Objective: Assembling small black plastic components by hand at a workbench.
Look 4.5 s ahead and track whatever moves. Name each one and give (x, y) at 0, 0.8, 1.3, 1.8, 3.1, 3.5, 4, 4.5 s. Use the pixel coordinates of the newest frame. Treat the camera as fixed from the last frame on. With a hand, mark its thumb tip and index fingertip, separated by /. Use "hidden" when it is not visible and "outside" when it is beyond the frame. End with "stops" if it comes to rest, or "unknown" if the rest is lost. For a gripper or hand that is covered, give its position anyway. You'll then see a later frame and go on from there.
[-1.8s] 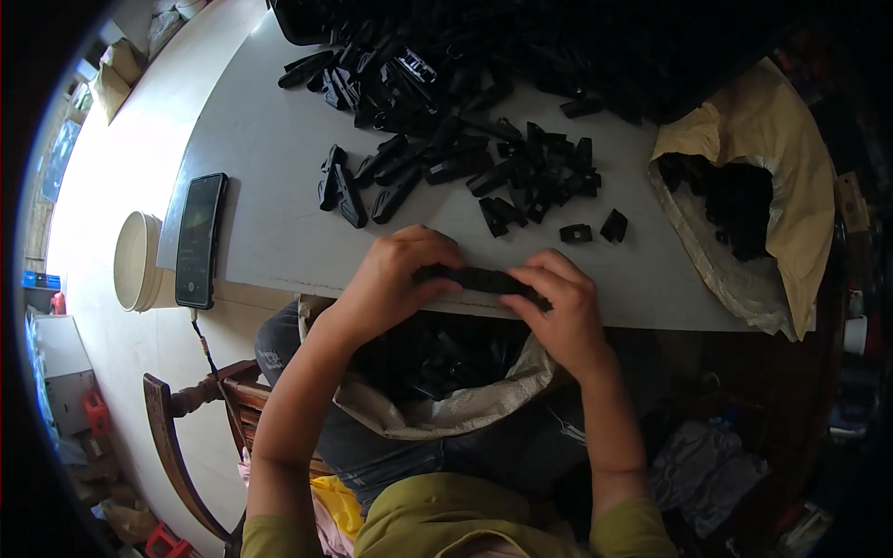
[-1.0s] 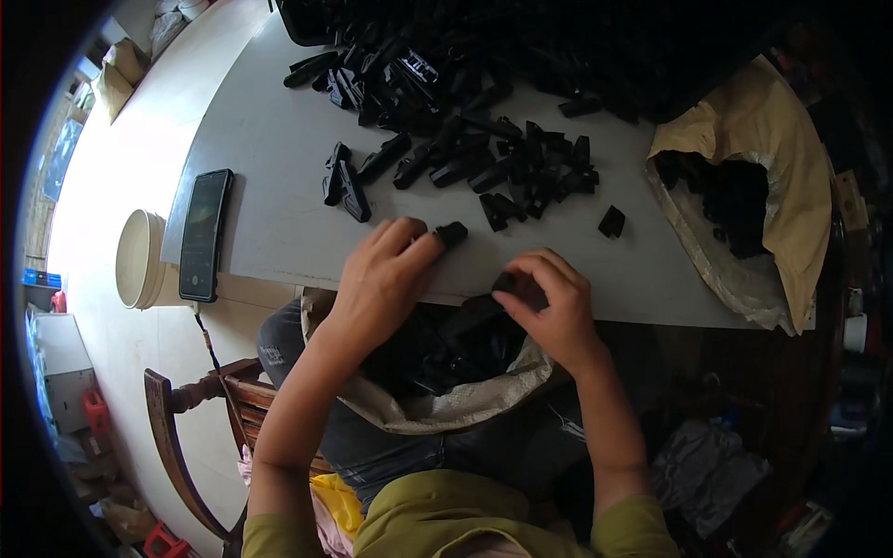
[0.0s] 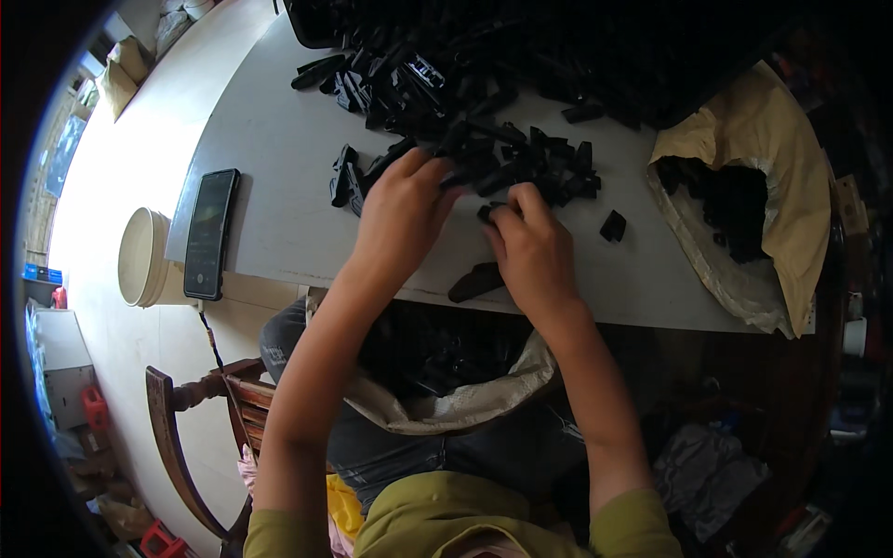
black plastic clip body: (467, 172) (473, 259) (480, 271) (472, 299) hidden hidden hidden hidden
black plastic clip body: (357, 190) (357, 190) (357, 190) (358, 192) (471, 273) (472, 305) hidden hidden
black plastic clip body: (389, 156) (389, 156) (389, 156) (389, 156) (389, 156) (389, 156) (392, 219) (474, 265)
black plastic clip body: (420, 166) (420, 166) (420, 166) (420, 166) (420, 166) (420, 166) (424, 206) (414, 215)
small black plastic cap: (491, 213) (523, 229) (534, 279) hidden hidden hidden hidden hidden
small black plastic cap: hidden hidden hidden (577, 254) (516, 281) hidden hidden hidden
small black plastic cap: (613, 225) (613, 225) (613, 225) (613, 225) (613, 225) (613, 225) (593, 237) (595, 233)
left hand: (456, 206)/(451, 186) (451, 272)/(450, 251) (446, 279)/(446, 257) (352, 237)/(376, 214) (451, 283)/(455, 256) (430, 232)/(425, 210) (390, 242)/(388, 222) (467, 285)/(474, 254)
right hand: (491, 231)/(498, 216) (512, 247)/(519, 234) (514, 286)/(519, 261) (579, 269)/(575, 240) (501, 288)/(507, 258) (565, 249)/(588, 222) (593, 240)/(594, 221) (565, 266)/(563, 242)

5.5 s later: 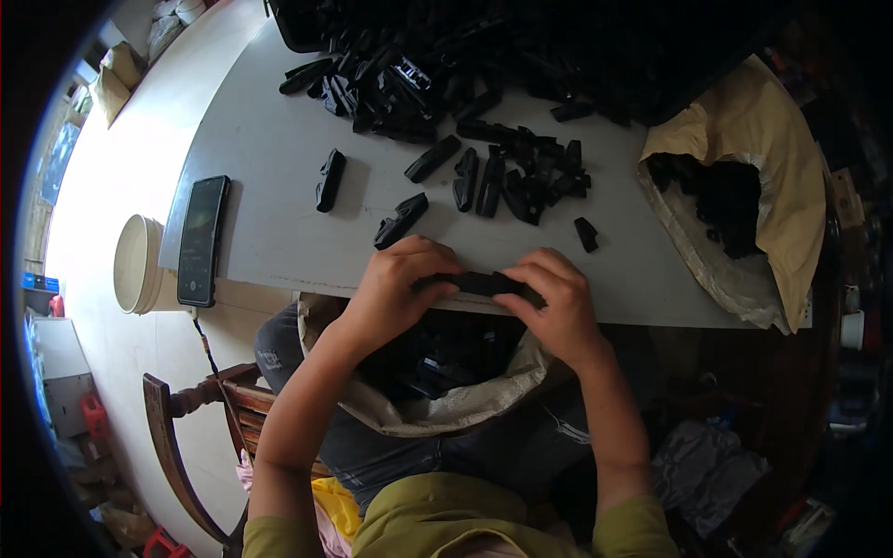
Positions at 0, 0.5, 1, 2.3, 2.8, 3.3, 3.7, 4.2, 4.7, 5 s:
black plastic clip body: (472, 283) (482, 298) hidden hidden hidden hidden hidden hidden hidden hidden
black plastic clip body: (400, 220) (408, 217) (425, 264) (475, 269) (468, 289) (468, 289) hidden hidden hidden hidden
black plastic clip body: (465, 179) (465, 179) (465, 179) (465, 179) (468, 178) (446, 254) (438, 267) (454, 270) (447, 277) (443, 297)
small black plastic cap: (586, 233) (586, 233) (493, 292) (517, 272) hidden hidden hidden hidden hidden hidden
left hand: (447, 292)/(456, 270) (422, 261)/(413, 231) (444, 277)/(427, 238) (445, 280)/(455, 254) (455, 200)/(457, 176) (411, 272)/(432, 256) (426, 299)/(442, 286) (420, 289)/(432, 264) (422, 287)/(434, 269) (446, 218)/(461, 203)
right hand: (498, 301)/(508, 276) (554, 255)/(575, 227) (493, 307)/(492, 278) (504, 288)/(502, 258) (511, 220)/(513, 194) (497, 283)/(498, 256) (479, 276)/(480, 248) (490, 288)/(487, 258) (466, 295)/(463, 266) (537, 222)/(552, 199)

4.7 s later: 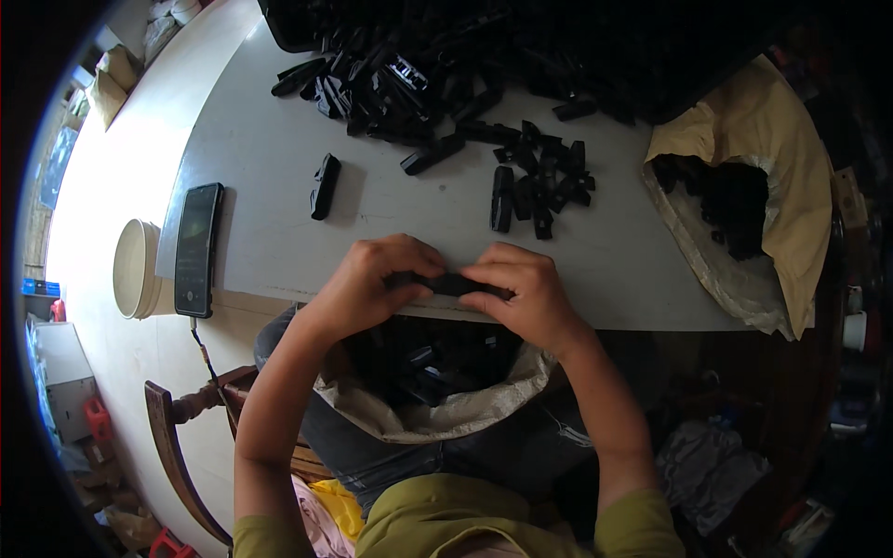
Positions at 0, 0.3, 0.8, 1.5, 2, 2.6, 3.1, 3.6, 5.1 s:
black plastic clip body: (446, 285) (443, 305) (443, 305) (443, 305) (443, 305) (443, 305) (443, 305) hidden hidden
black plastic clip body: (501, 198) (501, 198) (457, 263) (466, 297) stops
black plastic clip body: (433, 153) (433, 153) (433, 153) (437, 157) (466, 256) (463, 254) (476, 281) stops
black plastic clip body: hidden hidden hidden hidden (399, 152) (399, 152) (431, 182) (463, 235) (481, 309)
black plastic clip body: (487, 133) (487, 133) (487, 133) (487, 133) (487, 133) (487, 133) (487, 133) (487, 133) (475, 232)
small black plastic cap: (543, 223) (551, 221) (494, 263) hidden hidden hidden hidden hidden hidden
small black plastic cap: hidden hidden hidden hidden (525, 194) (525, 194) (523, 229) (505, 246) hidden
left hand: (422, 293)/(434, 275) (445, 223)/(461, 207) (454, 275)/(466, 248) (440, 203)/(437, 181) (445, 257)/(454, 235) (449, 261)/(458, 240) (417, 209)/(421, 181) (448, 245)/(463, 221) (455, 245)/(464, 222)
right hand: (466, 301)/(463, 271) (538, 225)/(554, 201) (504, 271)/(508, 242) (511, 230)/(536, 215) (503, 265)/(507, 236) (485, 272)/(486, 240) (506, 242)/(517, 219) (495, 255)/(502, 229) (502, 237)/(507, 205)

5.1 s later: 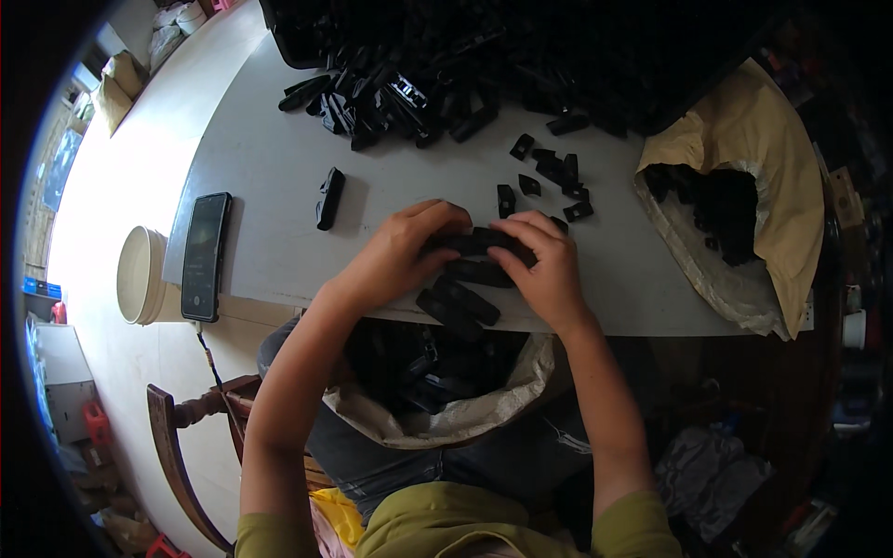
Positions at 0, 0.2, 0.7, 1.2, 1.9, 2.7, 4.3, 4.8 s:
black plastic clip body: (472, 241) (474, 248) (458, 299) (458, 299) (458, 299) (458, 299) hidden hidden
black plastic clip body: (329, 198) (329, 198) (329, 198) (440, 227) (464, 256) (468, 268) hidden hidden
small black plastic cap: (505, 201) (505, 201) (505, 201) (525, 249) (516, 253) (506, 271) hidden hidden
small black plastic cap: hidden hidden hidden (528, 213) (528, 213) (528, 213) (528, 230) (514, 267)
left hand: (453, 255)/(462, 232) (444, 256)/(454, 233) (389, 253)/(387, 236) (430, 257)/(441, 235) (446, 269)/(457, 245) (450, 275)/(461, 256) (466, 141)/(460, 106) (456, 275)/(455, 254)
right hand: (499, 247)/(503, 216) (503, 263)/(505, 237) (493, 222)/(509, 196) (510, 244)/(508, 233) (509, 265)/(509, 239) (498, 288)/(496, 261) (521, 242)/(512, 222) (506, 274)/(507, 246)

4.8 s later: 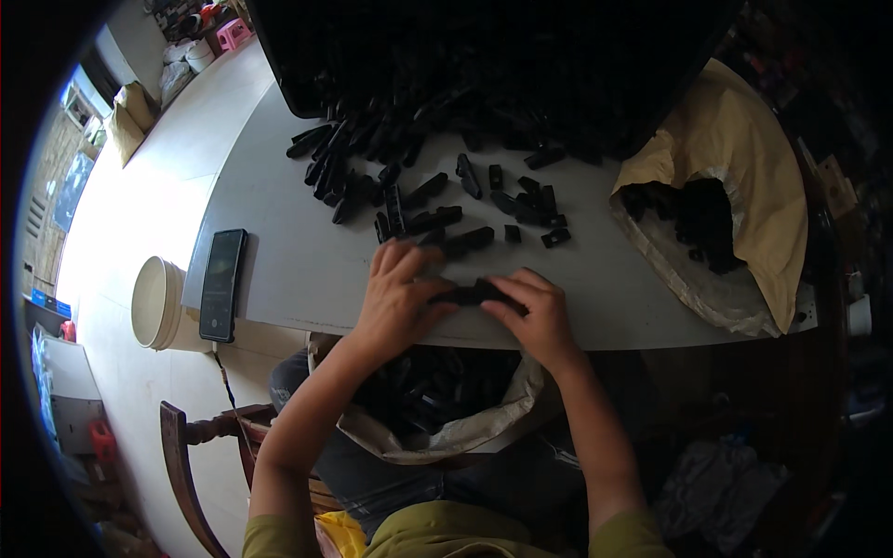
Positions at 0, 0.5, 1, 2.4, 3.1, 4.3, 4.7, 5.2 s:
black plastic clip body: (460, 294) (477, 316) (467, 318) (472, 332) hidden hidden hidden hidden
black plastic clip body: (469, 241) (469, 241) (469, 241) (465, 296) (462, 334) stops
black plastic clip body: (426, 243) (434, 251) (434, 251) (434, 251) (460, 263) (466, 316) (457, 315) (457, 315)
black plastic clip body: (384, 229) (384, 229) (384, 229) (384, 229) (384, 229) (384, 229) (393, 262) (455, 283)
small black plastic cap: (497, 292) (513, 317) hidden hidden hidden hidden hidden hidden
small black plastic cap: (555, 237) (555, 237) (555, 237) (555, 237) (543, 263) hidden hidden hidden
left hand: (446, 302)/(445, 283) (456, 324)/(456, 304) (452, 330)/(456, 306) (455, 311)/(456, 289) (448, 283)/(452, 261) (438, 315)/(445, 296) (384, 270)/(392, 247) (443, 297)/(448, 276)
right hand: (492, 300)/(491, 274) (505, 331)/(502, 305) (484, 322)/(480, 301) (496, 315)/(495, 290) (547, 267)/(541, 245) (515, 265)/(515, 247) (548, 248)/(549, 225) (498, 295)/(500, 274)

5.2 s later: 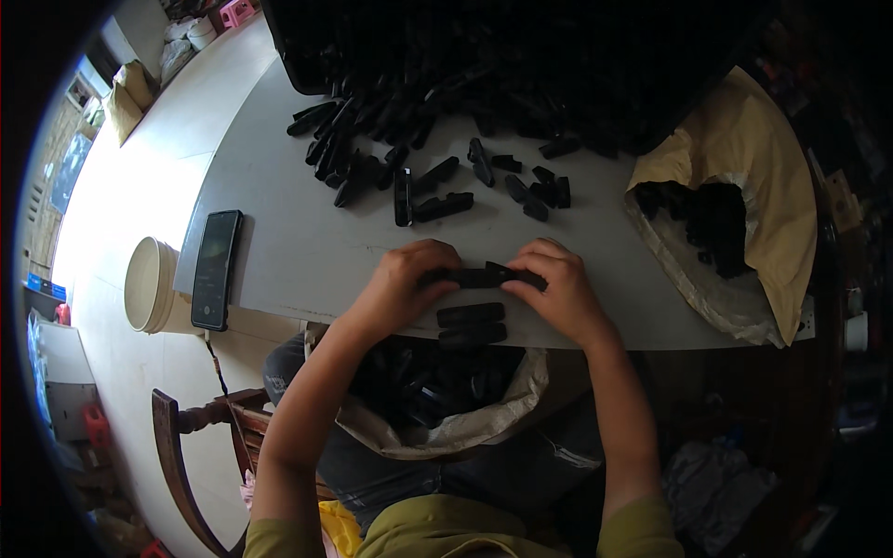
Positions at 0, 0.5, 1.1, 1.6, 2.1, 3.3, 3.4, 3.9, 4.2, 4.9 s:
black plastic clip body: (442, 206) (442, 206) (469, 255) (483, 265) (492, 266) hidden hidden hidden hidden hidden
black plastic clip body: (526, 197) (526, 197) (526, 197) (526, 197) (530, 206) (477, 254) (477, 254) (477, 254) (477, 254) hidden
black plastic clip body: (403, 197) (403, 197) (403, 197) (403, 197) (403, 197) (405, 185) (405, 183) (438, 232) (453, 234) (466, 254)
black plastic clip body: (435, 174) (435, 174) (435, 174) (435, 174) (435, 174) (435, 174) (435, 174) (435, 174) (435, 174) (457, 202)
left hand: (449, 288)/(455, 266) (447, 266)/(453, 245) (461, 270)/(470, 247) (464, 271)/(473, 251) (508, 205)/(527, 184) (451, 238)/(447, 215) (416, 213)/(409, 197) (423, 236)/(425, 216) (433, 239)/(437, 220) (443, 223)/(447, 202)
right hand: (506, 287)/(509, 266) (545, 227)/(546, 207) (499, 256)/(503, 237) (502, 279)/(507, 256) (543, 214)/(544, 190) (522, 205)/(535, 181) (531, 188)/(545, 174) (482, 235)/(486, 215) (486, 247)/(488, 223) (488, 190)/(495, 174)

